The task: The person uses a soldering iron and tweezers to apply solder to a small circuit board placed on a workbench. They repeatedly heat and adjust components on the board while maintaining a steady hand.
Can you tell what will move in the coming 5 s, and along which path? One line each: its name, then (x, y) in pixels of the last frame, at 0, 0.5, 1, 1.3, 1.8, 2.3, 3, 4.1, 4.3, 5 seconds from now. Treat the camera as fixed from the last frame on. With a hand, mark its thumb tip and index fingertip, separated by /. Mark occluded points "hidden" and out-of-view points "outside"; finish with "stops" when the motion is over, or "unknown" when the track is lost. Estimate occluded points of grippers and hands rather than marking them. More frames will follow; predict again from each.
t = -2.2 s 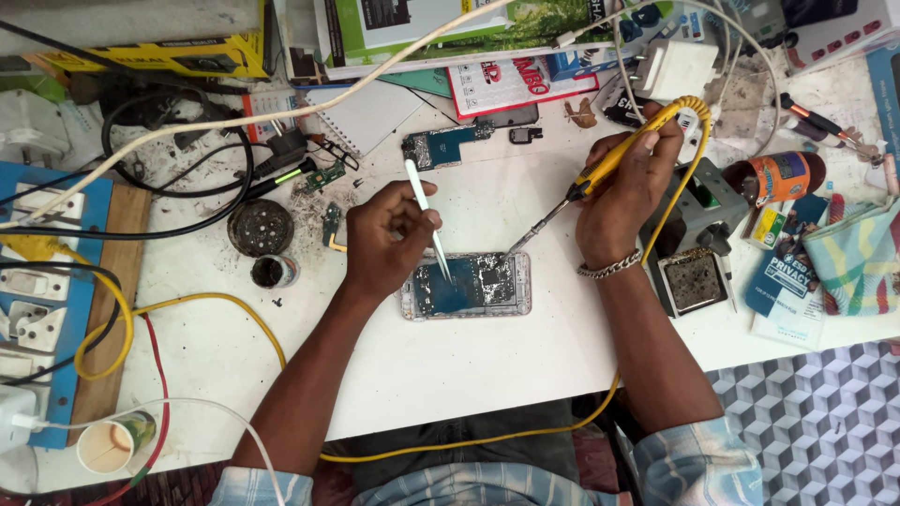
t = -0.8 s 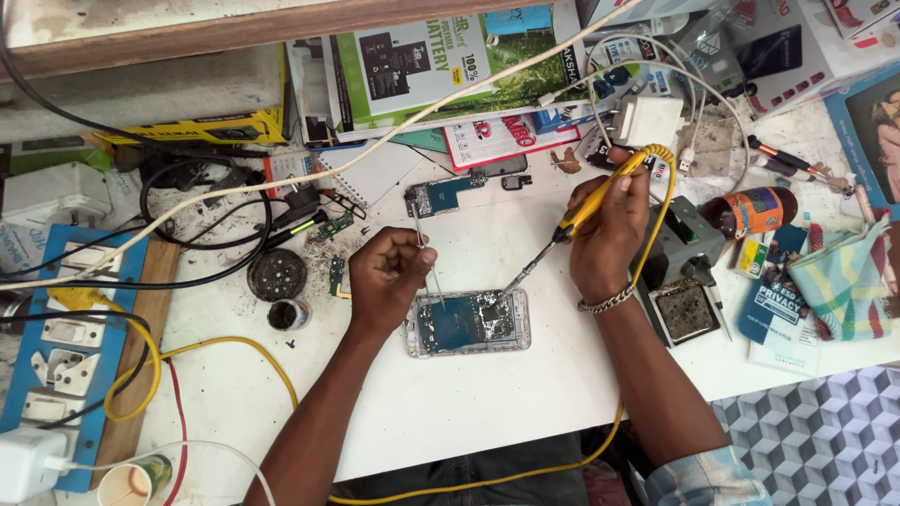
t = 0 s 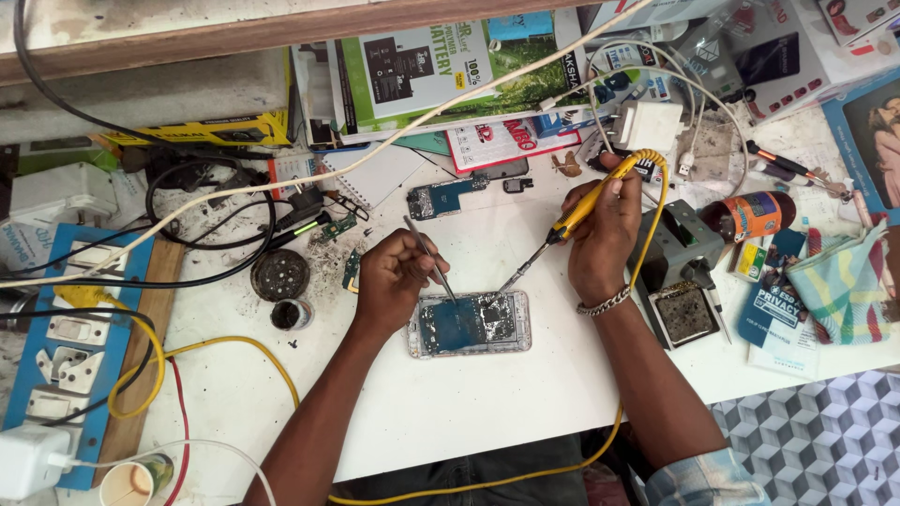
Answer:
metal tweezers: (429, 257) (423, 253) (416, 252) (403, 243) (400, 233) (389, 234) (397, 247) (434, 276) stops
left hand: (434, 255)/(431, 256) (425, 252)/(418, 256) (424, 252)/(414, 257) (414, 248)/(404, 246) (397, 237)/(370, 196) (383, 233)/(356, 187) (398, 248)/(368, 192) (434, 270)/(417, 213) stops

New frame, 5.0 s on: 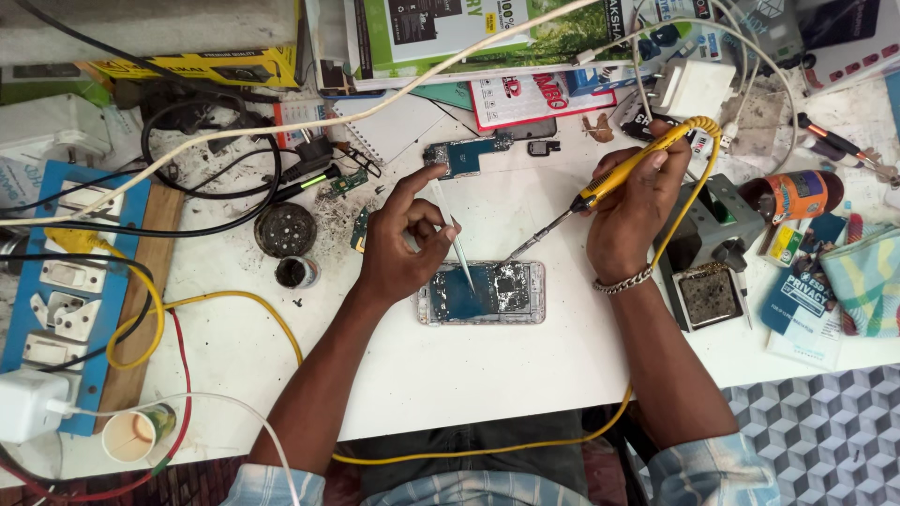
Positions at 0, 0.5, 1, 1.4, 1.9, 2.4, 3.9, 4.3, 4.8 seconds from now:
metal tweezers: (454, 236) (454, 236) (455, 238) (454, 239) (454, 240) (454, 239) (454, 240) (435, 220) (435, 221)
left hand: (456, 231)/(442, 167) (455, 232)/(441, 166) (456, 233)/(442, 168) (455, 234)/(441, 169) (455, 234)/(441, 169) (455, 233)/(441, 169) (453, 236)/(440, 173) (428, 213)/(404, 152) (426, 213)/(404, 154)

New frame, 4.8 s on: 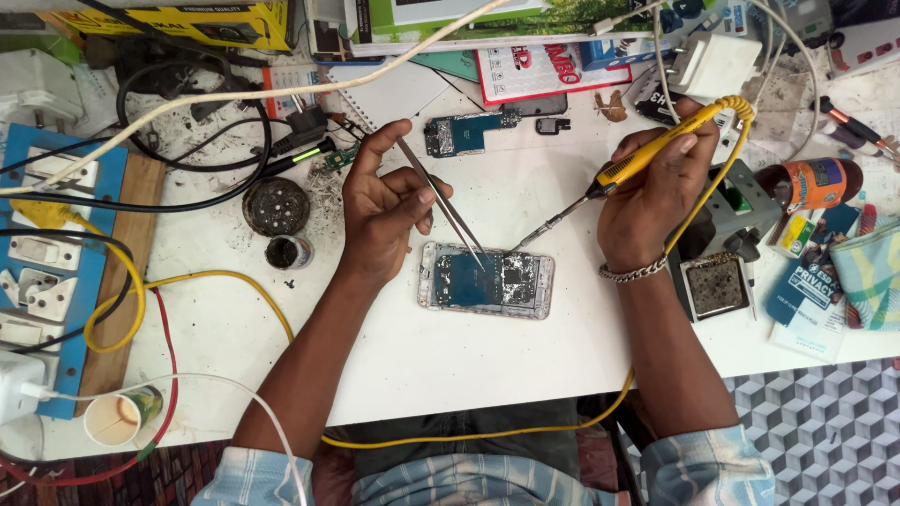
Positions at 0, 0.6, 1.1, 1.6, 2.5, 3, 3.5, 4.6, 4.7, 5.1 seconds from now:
yellow soldering iron: (610, 179) (609, 177) (608, 179) (610, 180) (627, 171) (626, 168) (628, 173) (616, 176) stops
metal tweezers: (440, 201) (440, 198) (444, 200) (440, 201) hidden hidden hidden (481, 255) (444, 215) (432, 223)
left hand: (432, 193)/(409, 126) (430, 191)/(407, 123) (435, 192)/(412, 125) (426, 186)/(410, 124) (515, 396)/(538, 372) (528, 483)/(558, 460) outside (474, 201)/(492, 167) (425, 158)/(435, 128) (416, 187)/(416, 165)
right hand: (696, 130)/(674, 111) (690, 131)/(672, 112) (685, 128)/(668, 113) (683, 133)/(670, 109) (695, 125)/(676, 103) (695, 124)/(673, 103) (697, 125)/(683, 104) (683, 129)/(670, 108) stops

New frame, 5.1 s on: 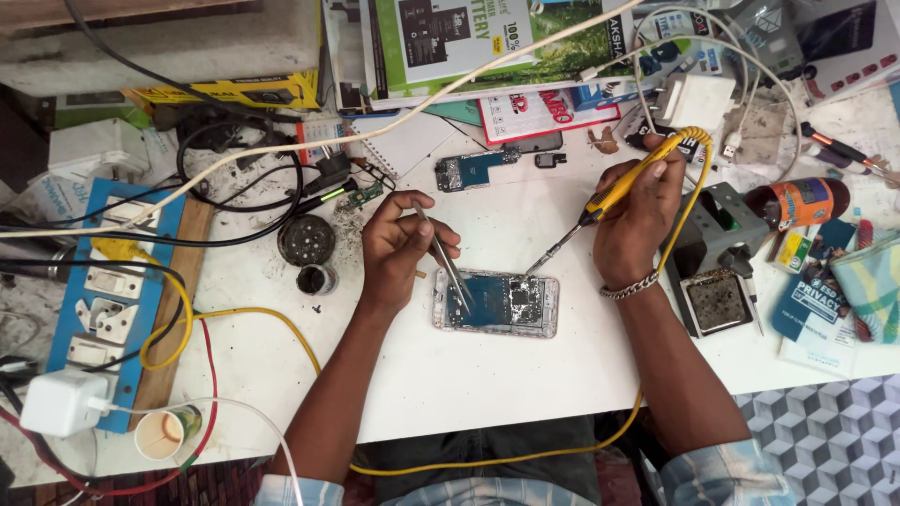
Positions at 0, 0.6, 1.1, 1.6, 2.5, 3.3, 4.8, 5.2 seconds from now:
metal tweezers: (443, 256) (452, 257) (451, 256) (452, 257) (453, 255) (433, 237) (447, 250) (451, 248)
left hand: (428, 224)/(428, 205) (443, 225)/(445, 210) (443, 223)/(445, 209) (444, 223)/(445, 209) (445, 224)/(447, 210) (403, 206)/(401, 193) (433, 212)/(428, 205) (442, 216)/(438, 208)

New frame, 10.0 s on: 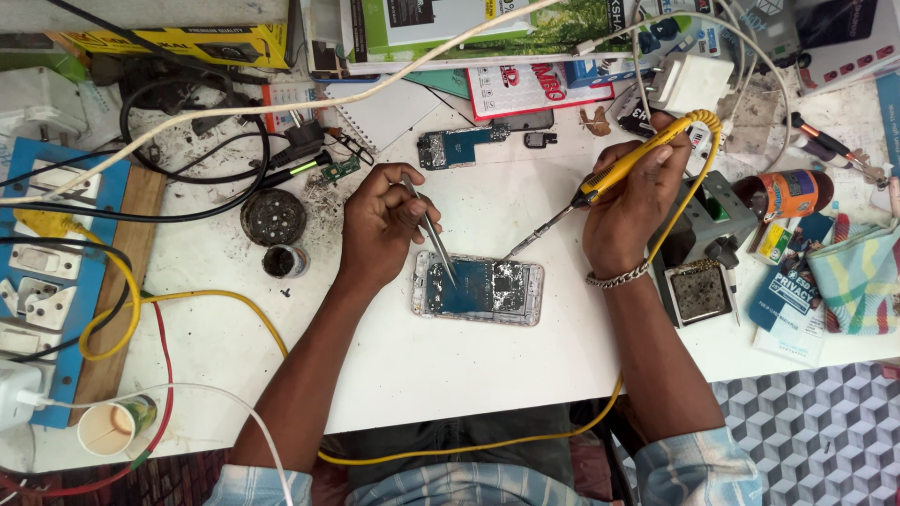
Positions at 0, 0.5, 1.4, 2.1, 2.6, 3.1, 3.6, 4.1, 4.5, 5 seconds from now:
left hand: (425, 195)/(421, 182) (424, 196)/(420, 182) (425, 196)/(419, 183) (423, 198)/(419, 183) (424, 197)/(420, 183) (423, 198)/(419, 184) (424, 197)/(418, 184) (423, 197)/(417, 185) (422, 198)/(416, 185) (409, 188)/(403, 177)

